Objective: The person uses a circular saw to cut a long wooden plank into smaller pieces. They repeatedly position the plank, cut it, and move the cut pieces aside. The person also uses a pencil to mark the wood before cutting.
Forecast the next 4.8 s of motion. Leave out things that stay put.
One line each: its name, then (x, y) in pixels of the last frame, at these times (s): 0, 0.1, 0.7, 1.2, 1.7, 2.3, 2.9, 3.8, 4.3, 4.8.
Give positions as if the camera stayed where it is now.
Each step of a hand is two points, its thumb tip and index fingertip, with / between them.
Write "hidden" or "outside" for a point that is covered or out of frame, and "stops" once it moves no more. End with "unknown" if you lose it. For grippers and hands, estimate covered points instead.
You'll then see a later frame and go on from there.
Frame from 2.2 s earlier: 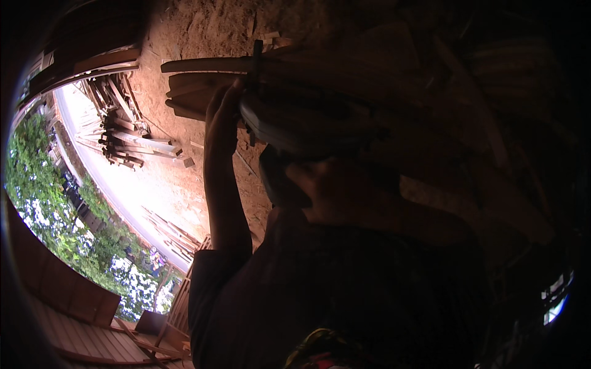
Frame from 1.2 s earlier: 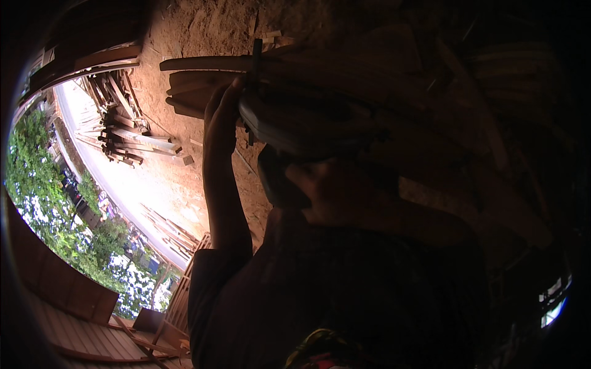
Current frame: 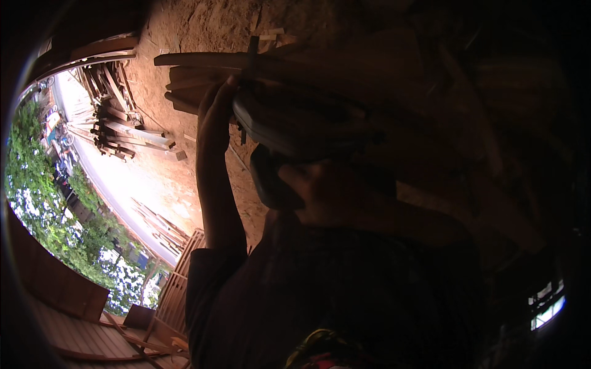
grey and teal circular saw with curved wooden guide: (297, 133) (294, 132) (242, 112) (247, 156) (269, 170) (268, 169) (253, 165) (375, 137) (437, 167) (423, 186)
left hand: (227, 78)/(238, 78) (224, 79)/(236, 78) (176, 81)/(189, 77) (175, 148)/(184, 137) (201, 164)/(212, 155) (195, 165)/(205, 152) (181, 159)/(193, 148) (342, 62)/(322, 49) (460, 117)/(430, 82) (444, 129)/(425, 90)
right hand: (297, 204)/(289, 179) (295, 202)/(286, 177) (250, 178)/(232, 149) (278, 217)/(246, 192) (306, 225)/(272, 203) (301, 226)/(278, 208) (282, 220)/(267, 206) (363, 194)/(365, 166) (426, 210)/(444, 203) (401, 230)/(423, 221)

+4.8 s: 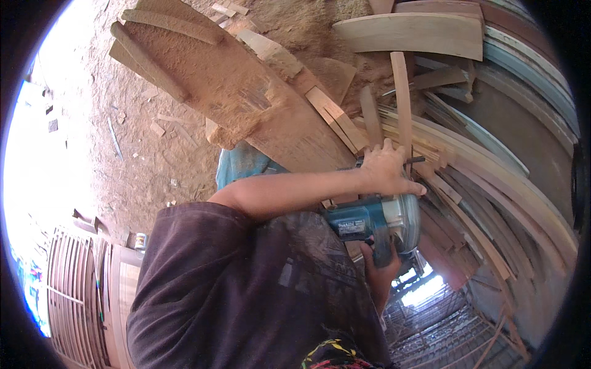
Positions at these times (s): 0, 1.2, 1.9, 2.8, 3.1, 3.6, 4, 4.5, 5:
grey and teal circular saw with curved wooden guide: (386, 218) (368, 202) (355, 193) (349, 188) (348, 186) (340, 181) (337, 179) (335, 178) (333, 176)
left hand: (421, 194)/(398, 154) (391, 166)/(340, 132) (360, 148)/(310, 127) (344, 137)/(300, 118) (343, 135)/(301, 117) (319, 119)/(290, 108) (312, 115)/(281, 102) (306, 108)/(284, 101) (297, 103)/(280, 98)
right hand: (363, 244)/(375, 237) (359, 232)/(364, 224) (348, 238)/(353, 221) (340, 242)/(344, 226) (338, 241)/(342, 226) (337, 239)/(339, 224) (336, 240)/(338, 224) (333, 241)/(336, 223) (331, 241)/(334, 223)

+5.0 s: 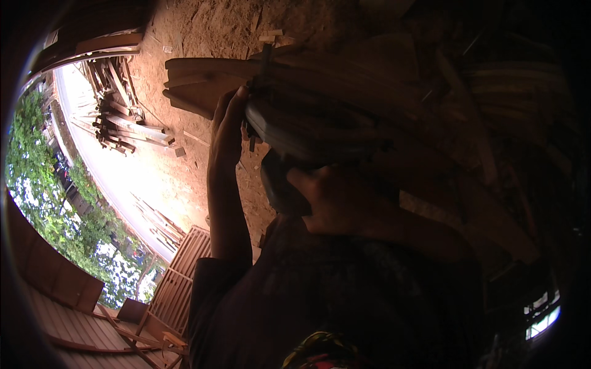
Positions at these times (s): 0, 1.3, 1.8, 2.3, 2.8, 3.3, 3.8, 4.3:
grey and teal circular saw with curved wooden guide: (307, 138) (293, 135) (287, 133) (273, 128) (214, 108) (210, 135) stops
left hand: (234, 90)/(248, 90) (213, 91)/(242, 84) (205, 90)/(235, 83) (196, 88)/(225, 83) (144, 101)/(158, 88) (136, 152)/(161, 128) (144, 146)/(169, 125) (144, 148)/(166, 126)
right hand: (307, 212)/(303, 189) (291, 207)/(287, 183) (285, 204)/(280, 179) (269, 198)/(264, 173) (217, 175)/(202, 152) (227, 196)/(211, 172) (232, 189)/(213, 168) (232, 194)/(214, 176)

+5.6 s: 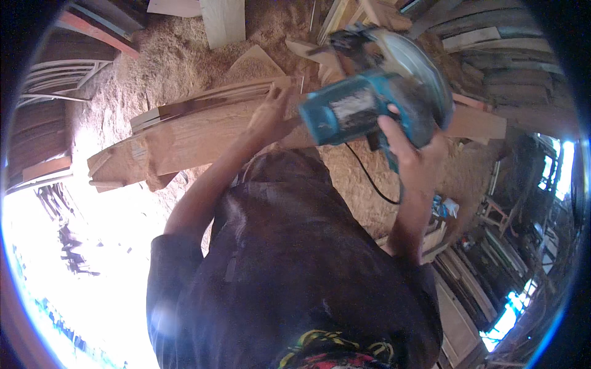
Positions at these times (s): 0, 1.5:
grey and teal circular saw with curved wooden guide: (386, 97) (354, 102)
left hand: (292, 118)/(289, 87) (237, 154)/(234, 153)
right hand: (383, 120)/(392, 107) (367, 129)/(368, 113)

